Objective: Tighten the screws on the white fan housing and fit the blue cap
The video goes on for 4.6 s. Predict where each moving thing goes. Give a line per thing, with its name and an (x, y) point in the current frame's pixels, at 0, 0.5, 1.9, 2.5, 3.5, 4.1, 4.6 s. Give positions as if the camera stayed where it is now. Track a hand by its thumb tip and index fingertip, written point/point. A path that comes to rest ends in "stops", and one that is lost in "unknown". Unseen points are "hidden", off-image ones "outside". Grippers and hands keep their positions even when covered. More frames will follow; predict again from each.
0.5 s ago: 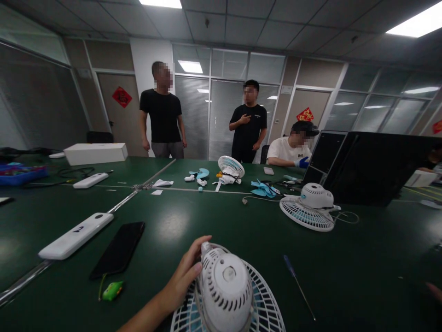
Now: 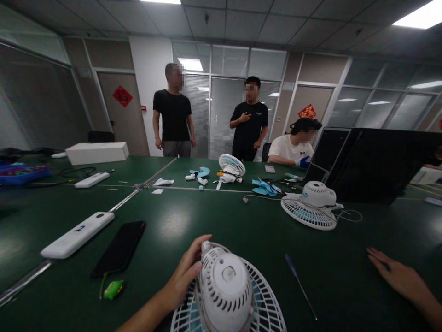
white desk fan: (227, 297) (227, 298) (231, 302) (239, 297) (227, 280) (226, 277) (225, 275)
round blue cap: hidden (371, 305) (361, 320) stops
left hand: (198, 261)/(209, 238) (199, 260)/(210, 237) (207, 319)/(214, 260) outside/(242, 257) (235, 316)/(235, 230) (221, 293)/(227, 220) (221, 292)/(227, 219)

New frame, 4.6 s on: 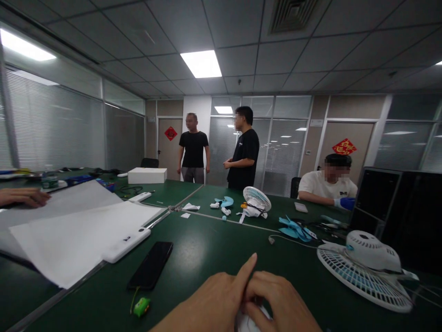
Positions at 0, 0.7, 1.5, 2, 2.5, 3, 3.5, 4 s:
white desk fan: (249, 322) (243, 324) (253, 327) outside outside outside outside outside
blue-purple handled screwdriver: outside outside outside outside outside (293, 269) (259, 278) (254, 293)
left hand: outside/(252, 256) outside/(255, 260) (255, 313)/(270, 309) (252, 319)/(262, 294) outside/(258, 293) outside/(265, 309) outside/(282, 321) outside
right hand: (250, 308)/(240, 310) (245, 328)/outside (314, 312)/(315, 300) (304, 298)/(307, 300) outside (295, 251)/(297, 232) (255, 273)/(261, 250) (254, 304)/(250, 276)

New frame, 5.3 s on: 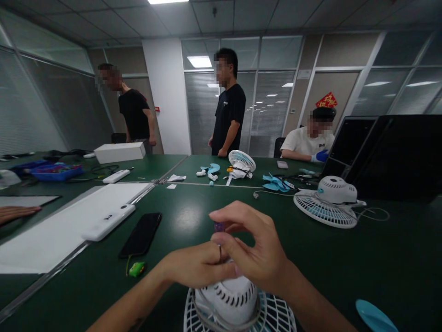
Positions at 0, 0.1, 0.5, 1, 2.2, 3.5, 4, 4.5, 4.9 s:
blue-purple handled screwdriver: (220, 242) (225, 239) (230, 235) (223, 240) (207, 238) (307, 296) (302, 285) stops
round blue cap: (375, 316) (375, 316) (375, 316) (375, 316) (375, 316) (375, 316) (375, 316) (354, 293) (221, 270)
left hand: (243, 273)/(250, 273) (240, 275)/(249, 266) (230, 271)/(224, 266) (229, 271)/(223, 265) (224, 266)/(224, 260) (229, 263)/(245, 257) (231, 286)/(246, 255) outside/(249, 260) (219, 309)/(239, 241)
right hand: (215, 234)/(209, 222) (221, 232)/(218, 219) (228, 232)/(220, 217) (227, 234)/(212, 218) (217, 236)/(205, 206) (287, 258)/(293, 258) (346, 283)/(351, 266) (347, 284)/(350, 267) (238, 279)/(234, 233)

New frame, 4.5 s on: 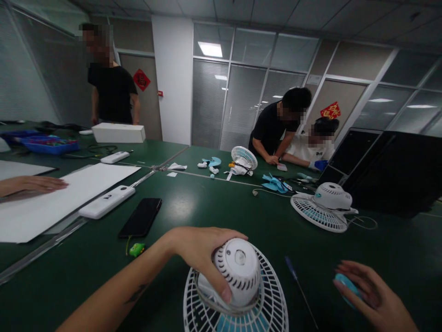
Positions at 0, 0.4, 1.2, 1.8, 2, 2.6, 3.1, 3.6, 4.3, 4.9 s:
white desk fan: (236, 286) (237, 285) (239, 290) (240, 289) (240, 291) (243, 288) (244, 295) (243, 292) (239, 285) (242, 283)
round blue cap: (348, 287) (257, 252) (249, 254) (250, 258) (250, 258) (257, 253) (249, 257) (256, 257) (251, 259) (251, 263)
left hand: (224, 319)/(254, 250) (232, 291)/(246, 232) (243, 258)/(238, 255) (240, 258)/(249, 257) (239, 259)/(246, 258) (249, 259)/(260, 257) (245, 260)/(237, 249) (241, 260)/(269, 255) (244, 257)/(240, 251) (245, 252)/(232, 264)
right hand: (337, 280)/(339, 266) (247, 266)/(246, 223) (221, 306)/(238, 221) (223, 307)/(231, 222) (223, 309)/(231, 222) (230, 301)/(237, 219) (226, 314)/(232, 221) (226, 308)/(234, 221) (230, 318)/(232, 224) (225, 311)/(230, 224)

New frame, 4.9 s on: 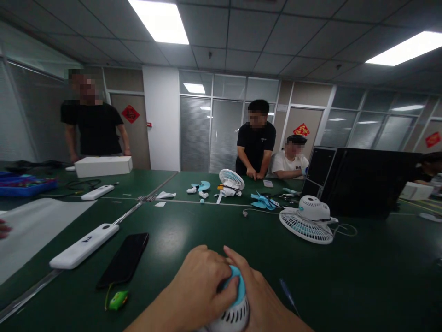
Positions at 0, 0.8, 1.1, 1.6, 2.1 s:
white desk fan: (233, 315) (240, 311) (221, 310) (218, 312) (228, 309)
left hand: (234, 279)/(222, 295) (235, 279)/(224, 294) (240, 308)/(244, 275) (248, 317)/(234, 282) (242, 273)/(238, 253)
right hand: outside/(219, 250) (224, 327)/(223, 250) (222, 324)/(228, 245) (222, 326)/(227, 244) outside/(228, 254)

